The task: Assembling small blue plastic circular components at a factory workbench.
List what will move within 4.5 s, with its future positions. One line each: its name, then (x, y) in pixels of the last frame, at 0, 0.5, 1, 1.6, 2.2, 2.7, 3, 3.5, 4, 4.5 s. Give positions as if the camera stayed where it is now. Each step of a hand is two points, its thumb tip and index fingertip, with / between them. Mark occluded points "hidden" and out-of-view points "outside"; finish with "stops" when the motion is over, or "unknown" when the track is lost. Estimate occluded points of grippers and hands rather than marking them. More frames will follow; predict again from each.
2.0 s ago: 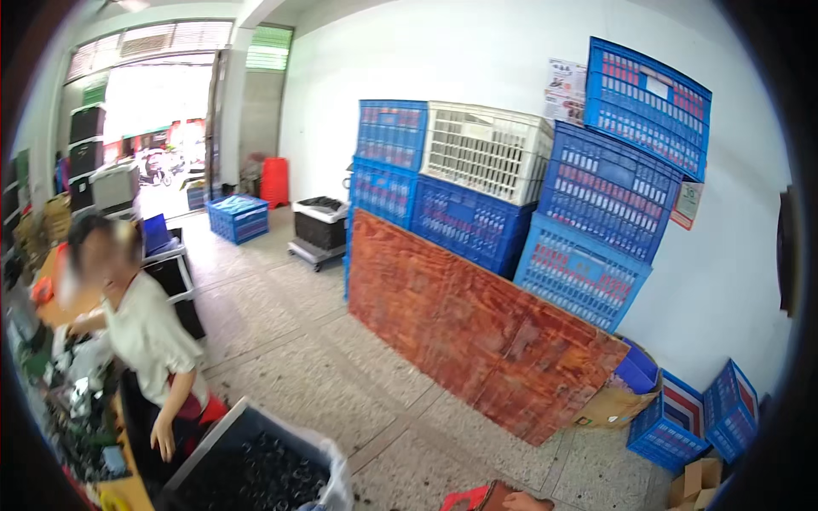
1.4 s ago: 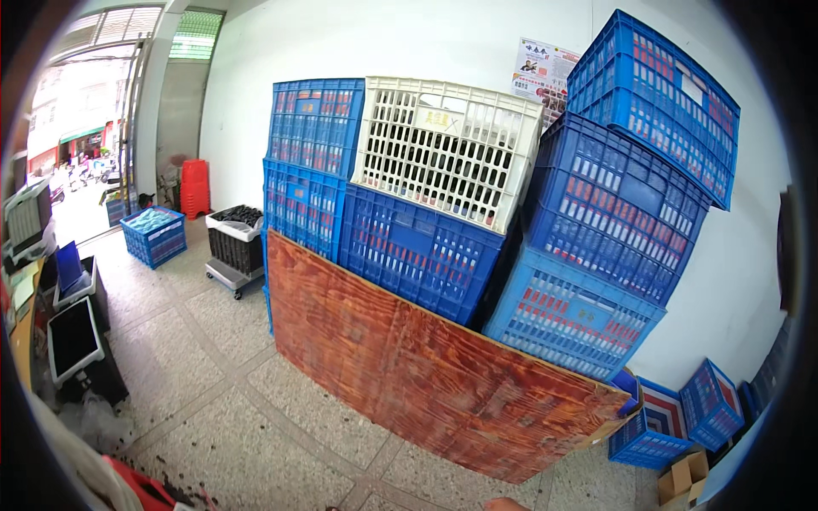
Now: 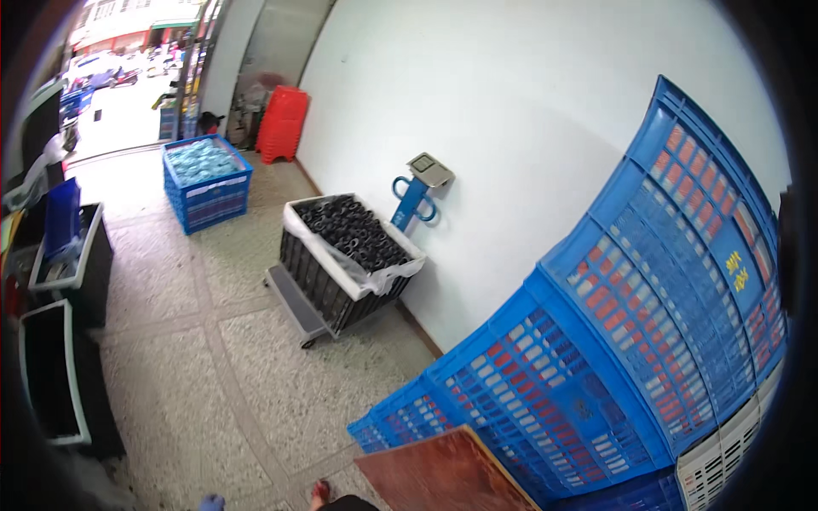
left hand: (211, 481)/(206, 475) (271, 397)/(276, 396) (394, 415)/(397, 418) outside outside unknown
right hand: outside (417, 488)/(421, 487) outside unknown

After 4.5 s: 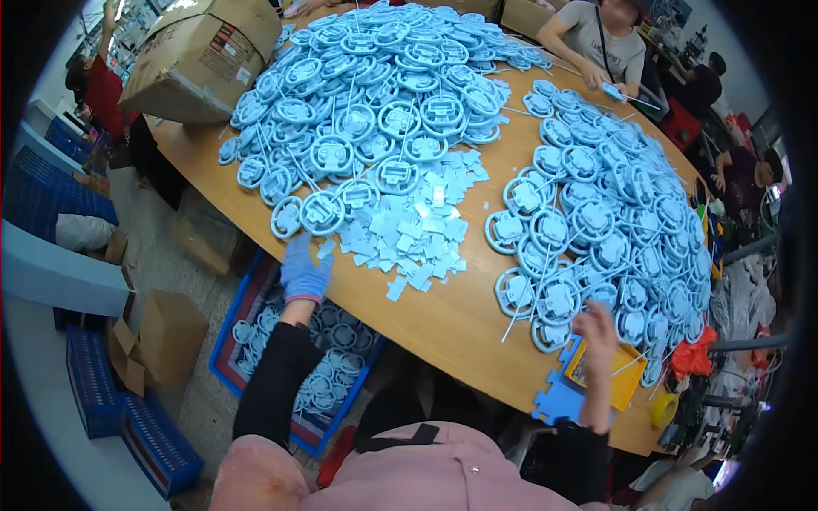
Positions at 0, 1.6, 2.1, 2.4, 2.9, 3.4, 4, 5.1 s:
light blue toy steering wheel: (322, 212) (423, 189) (434, 202) (458, 212) hidden hidden hidden hidden
light blue toy steering wheel: (397, 175) (397, 175) (397, 175) (397, 175) (395, 183) (414, 216) (410, 203) (442, 219)
small light blue plastic cover: hidden (423, 196) (435, 216) (462, 227) hidden hidden hidden hidden
small light blue plastic cover: hidden hidden hidden hidden hidden (454, 241) (430, 215) (441, 219)
left hand: (332, 259)/(308, 236) (414, 202)/(427, 199) (437, 222)/(426, 205) (440, 233)/(426, 212) (399, 179)/(378, 157) (401, 207)/(402, 204) (397, 198)/(400, 189) (447, 230)/(431, 195)
right hand: (589, 318)/(590, 305) (433, 218)/(429, 197) (450, 216)/(455, 212) (487, 230)/(493, 226) (446, 247)/(454, 228) (453, 242)/(457, 242) (438, 213)/(438, 211) (465, 223)/(469, 223)

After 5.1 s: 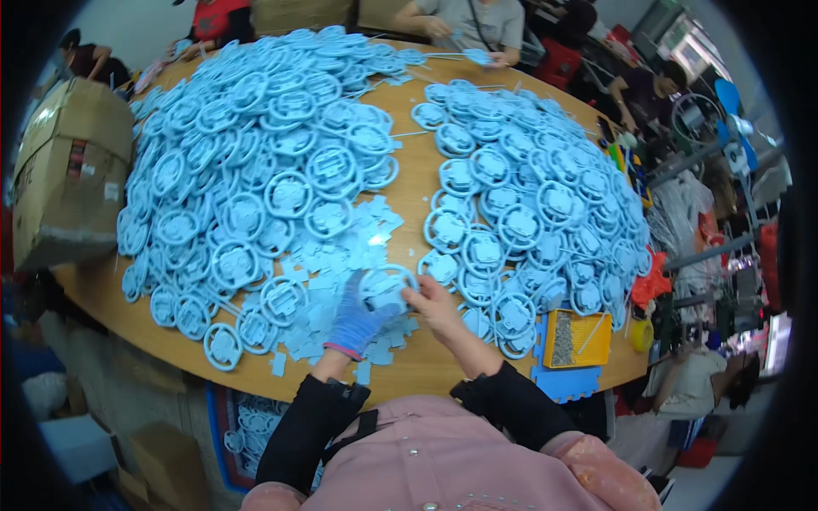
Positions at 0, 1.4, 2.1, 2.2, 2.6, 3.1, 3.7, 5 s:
light blue toy steering wheel: (282, 300) (344, 293) (396, 288) (398, 290) (406, 297) hidden hidden hidden
light blue toy steering wheel: (256, 330) (256, 330) (256, 330) (256, 330) (256, 330) (256, 330) (265, 311) (348, 303)
small light blue plastic cover: hidden hidden hidden hidden hidden hidden (398, 306) (394, 277)
left hand: (400, 305)/(367, 270) (342, 293)/(335, 281) (408, 303)/(390, 271) (417, 310)/(404, 279) (417, 318)/(403, 282) (264, 337)/(245, 328) (282, 316)/(251, 317) (369, 293)/(357, 278)
right hand: (413, 286)/(414, 279) (405, 286)/(400, 274) (412, 285)/(412, 268) (413, 290)/(415, 270) (419, 298)/(426, 281) (529, 247)/(522, 240) (398, 318)/(404, 294) (393, 288)/(399, 265)

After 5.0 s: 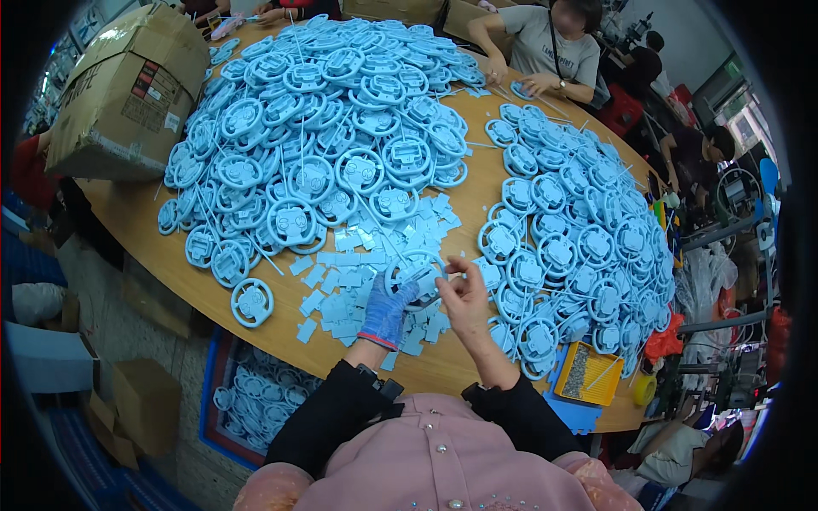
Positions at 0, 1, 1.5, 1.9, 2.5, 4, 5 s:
light blue toy steering wheel: (415, 278) (572, 239) hidden hidden hidden hidden hidden
light blue toy steering wheel: (291, 222) (291, 222) (295, 217) (298, 234) (406, 273) (431, 295) hidden
light blue toy steering wheel: (252, 301) (252, 301) (252, 301) (252, 301) (252, 301) (252, 301) (269, 289)
small light blue plastic cover: (441, 271) (572, 239) hidden hidden hidden hidden hidden
small light blue plastic cover: hidden hidden hidden (432, 257) (409, 273) (434, 294) hidden
left hand: (413, 283)/(402, 266) (359, 278)/(334, 258) (313, 238)/(298, 200) (304, 248)/(304, 244) (411, 285)/(414, 269) (435, 309)/(430, 291) (294, 287)/(266, 273)
right hand: (439, 282)/(448, 261) (563, 265)/(552, 257) (425, 269)/(434, 249) (429, 265)/(432, 258) (421, 302)/(420, 275) (453, 299)/(457, 285) (409, 301)/(411, 284)

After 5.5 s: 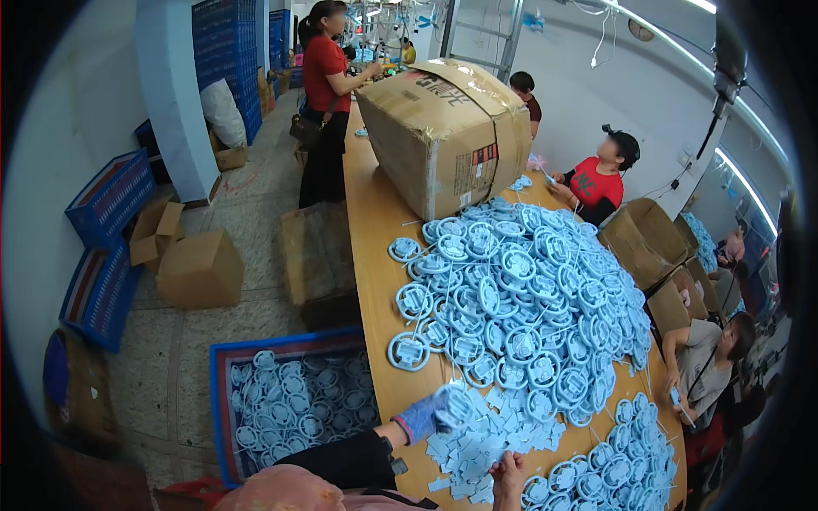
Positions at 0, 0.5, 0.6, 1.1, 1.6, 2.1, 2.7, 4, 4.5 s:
light blue toy steering wheel: (456, 406) (481, 444) (478, 442) (483, 446) (496, 447) (501, 446) (510, 456) hidden hidden
left hand: (445, 397)/(454, 400) (478, 451)/(477, 426) (481, 449)/(478, 422) (476, 455)/(479, 433) (497, 466)/(502, 438) (497, 459)/(494, 436) (503, 467)/(505, 445) (425, 191)/(385, 129) (418, 372)/(409, 332)
right hand: (507, 454)/(509, 452) (493, 453)/(497, 447) (491, 449)/(493, 446) (487, 457)/(497, 449) (502, 457)/(504, 451) (500, 461)/(509, 454) (506, 468)/(513, 457) (587, 471)/(585, 469) (505, 493)/(508, 489)

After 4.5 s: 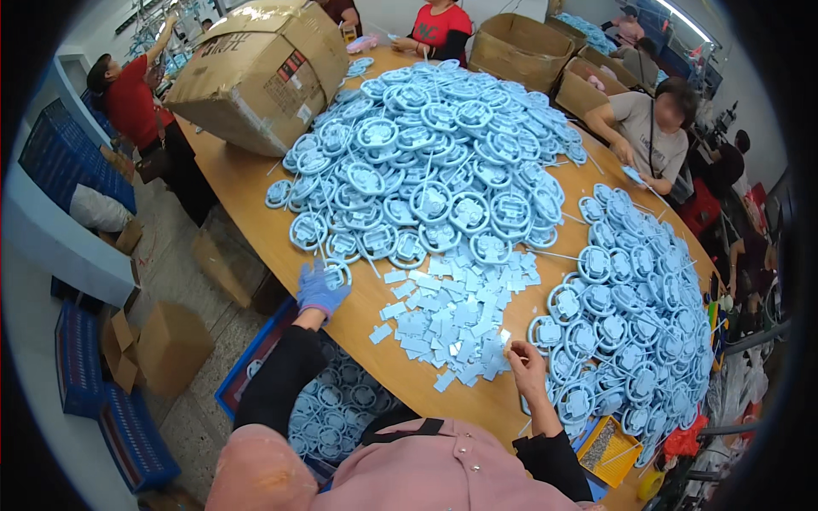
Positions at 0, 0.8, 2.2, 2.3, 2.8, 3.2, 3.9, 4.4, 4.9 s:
light blue toy steering wheel: (332, 275) (352, 285) (427, 352) (427, 352) (460, 392) (496, 393) hidden hidden hidden
small light blue plastic cover: (505, 340) hidden (440, 375) (440, 374) (464, 398) (497, 398) hidden hidden hidden
left hand: (349, 289)/(318, 258) (354, 293)/(333, 275) (440, 372)/(414, 344) (440, 373)/(415, 347) (469, 417)/(442, 382) (483, 416)/(464, 381) (413, 340)/(384, 309) (417, 323)/(400, 296) (231, 236)/(201, 233)
right hand: (513, 352)/(515, 346) (458, 322)/(460, 302) (446, 361)/(450, 365) (447, 363)/(451, 364) (475, 397)/(474, 380) (513, 393)/(515, 386) (510, 323)/(519, 310) (489, 307)/(502, 285) (524, 349)/(519, 357)

